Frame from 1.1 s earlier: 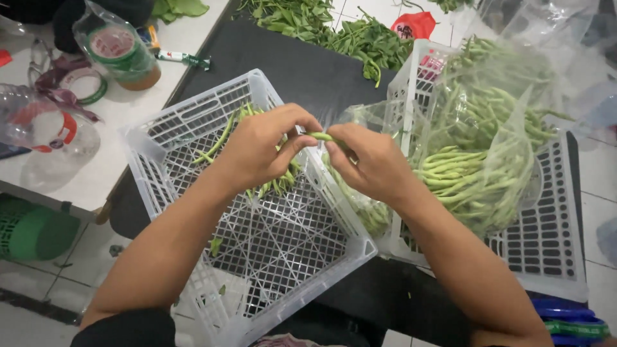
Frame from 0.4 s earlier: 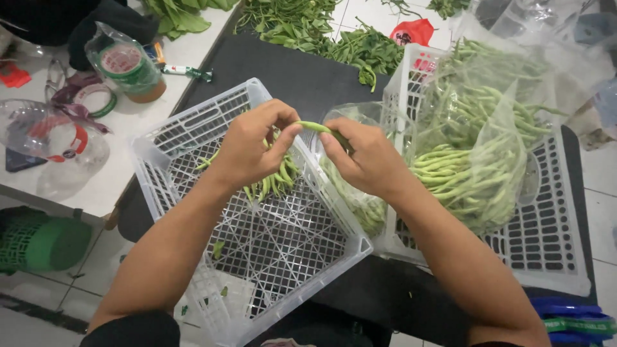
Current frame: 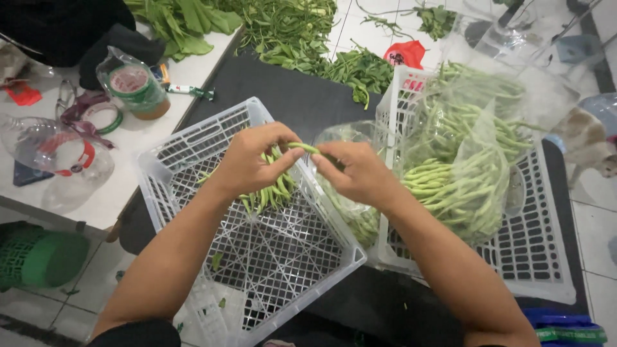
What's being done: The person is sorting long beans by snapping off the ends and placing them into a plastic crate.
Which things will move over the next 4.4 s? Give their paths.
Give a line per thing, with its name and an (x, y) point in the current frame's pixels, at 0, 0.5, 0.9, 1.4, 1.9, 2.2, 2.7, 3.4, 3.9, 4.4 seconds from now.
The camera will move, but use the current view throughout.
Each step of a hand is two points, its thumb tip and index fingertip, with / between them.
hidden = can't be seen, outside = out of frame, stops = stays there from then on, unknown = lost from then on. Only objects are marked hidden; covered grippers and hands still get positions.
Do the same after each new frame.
green bean pod: (305, 147) (300, 149) (303, 157) (305, 147) (308, 157) (302, 152) (304, 159) (306, 152) (274, 111) (257, 143)
left hand: (301, 150)/(302, 147) (291, 152)/(294, 148) (301, 163)/(303, 154) (299, 151)/(299, 144) (301, 160)/(304, 152) (294, 156)/(296, 149) (298, 162)/(301, 157) (294, 155)/(299, 151) (270, 120)/(265, 104) (255, 147)/(250, 139)
right hand: (312, 159)/(309, 156) (316, 158)/(310, 158) (313, 165)/(309, 161) (315, 159)/(310, 150) (313, 163)/(309, 157) (318, 160)/(315, 157) (315, 166)/(316, 166) (313, 167)/(314, 153) (355, 135)/(338, 105) (341, 138)/(350, 101)

